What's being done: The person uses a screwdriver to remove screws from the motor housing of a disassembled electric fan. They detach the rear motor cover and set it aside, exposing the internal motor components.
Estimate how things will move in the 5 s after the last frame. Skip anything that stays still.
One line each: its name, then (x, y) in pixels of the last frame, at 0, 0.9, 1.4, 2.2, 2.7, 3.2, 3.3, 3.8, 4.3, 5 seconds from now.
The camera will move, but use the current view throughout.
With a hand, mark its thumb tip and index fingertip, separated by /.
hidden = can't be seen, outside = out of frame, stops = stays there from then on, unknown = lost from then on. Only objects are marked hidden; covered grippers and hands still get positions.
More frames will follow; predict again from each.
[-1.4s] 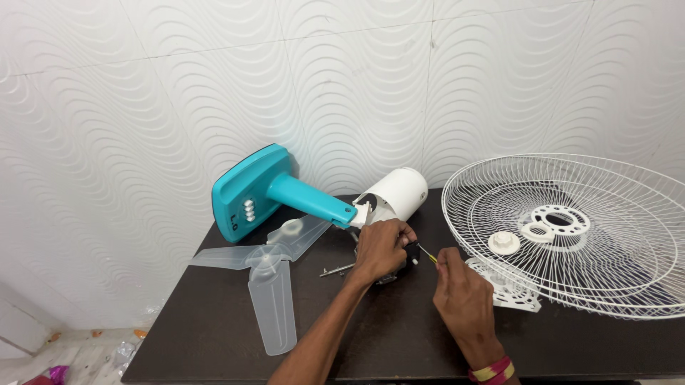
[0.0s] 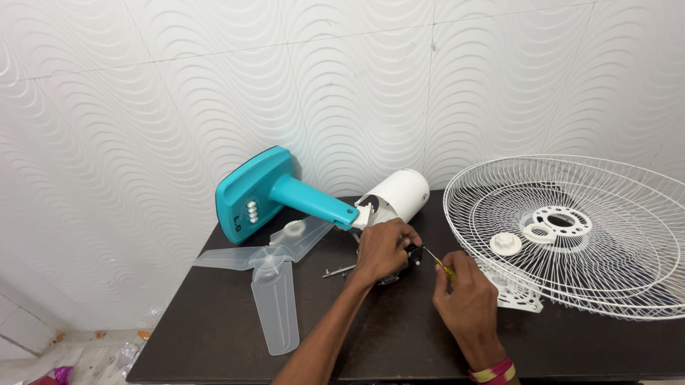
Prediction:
yellow-handled screwdriver: (443, 266) (444, 270) (446, 276) (465, 271) (463, 272) (463, 272) (464, 270) (466, 259) (438, 269) (444, 263)
left hand: (406, 242)/(417, 242) (414, 264)/(413, 246) (415, 254)/(418, 251) (423, 287)/(430, 267) (417, 290)/(426, 273) (410, 299)/(422, 272) (412, 295)/(421, 273) (407, 269)/(411, 270) (420, 294)/(413, 289) (327, 270)/(319, 274)
right hand: (439, 266)/(448, 265) (442, 269)/(449, 269) (444, 273)/(451, 272) (466, 267)/(472, 270) (465, 266)/(472, 269) (464, 267)/(471, 270) (463, 266)/(470, 268) (466, 260)/(470, 257) (437, 268)/(444, 265) (449, 270)/(450, 267)

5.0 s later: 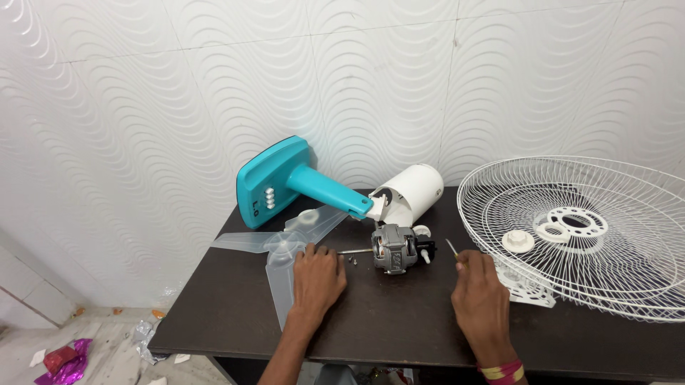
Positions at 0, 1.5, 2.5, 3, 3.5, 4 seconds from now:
grey metal fan motor: (399, 248) (405, 254) (406, 262) (397, 258) (400, 261) (394, 253)
left hand: (341, 258)/(333, 262) (403, 288)/(390, 225) (393, 290)/(403, 232) (384, 271)/(385, 228) (400, 292)/(409, 252) (398, 290)/(394, 260)
right hand: (463, 265)/(463, 261) (443, 262)/(444, 246) (449, 265)/(446, 263) (423, 270)/(421, 270) (423, 287)/(419, 276) (420, 283)/(416, 271)

